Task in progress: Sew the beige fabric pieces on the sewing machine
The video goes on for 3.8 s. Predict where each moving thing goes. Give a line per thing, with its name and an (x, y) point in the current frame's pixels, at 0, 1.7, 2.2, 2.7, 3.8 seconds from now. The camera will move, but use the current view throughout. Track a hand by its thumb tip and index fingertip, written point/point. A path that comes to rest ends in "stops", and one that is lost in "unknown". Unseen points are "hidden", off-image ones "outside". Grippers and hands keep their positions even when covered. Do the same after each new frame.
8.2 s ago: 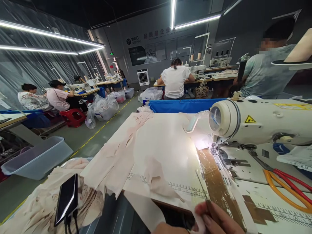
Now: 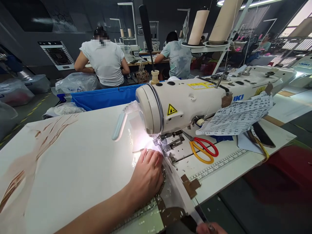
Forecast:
beige fabric piece: (171, 177) (169, 174) (175, 178) (168, 173) (163, 165)
left hand: (160, 168)/(163, 160) (158, 166)/(156, 158) (155, 159)/(155, 161) (152, 147)/(153, 152) (160, 146)/(155, 152)

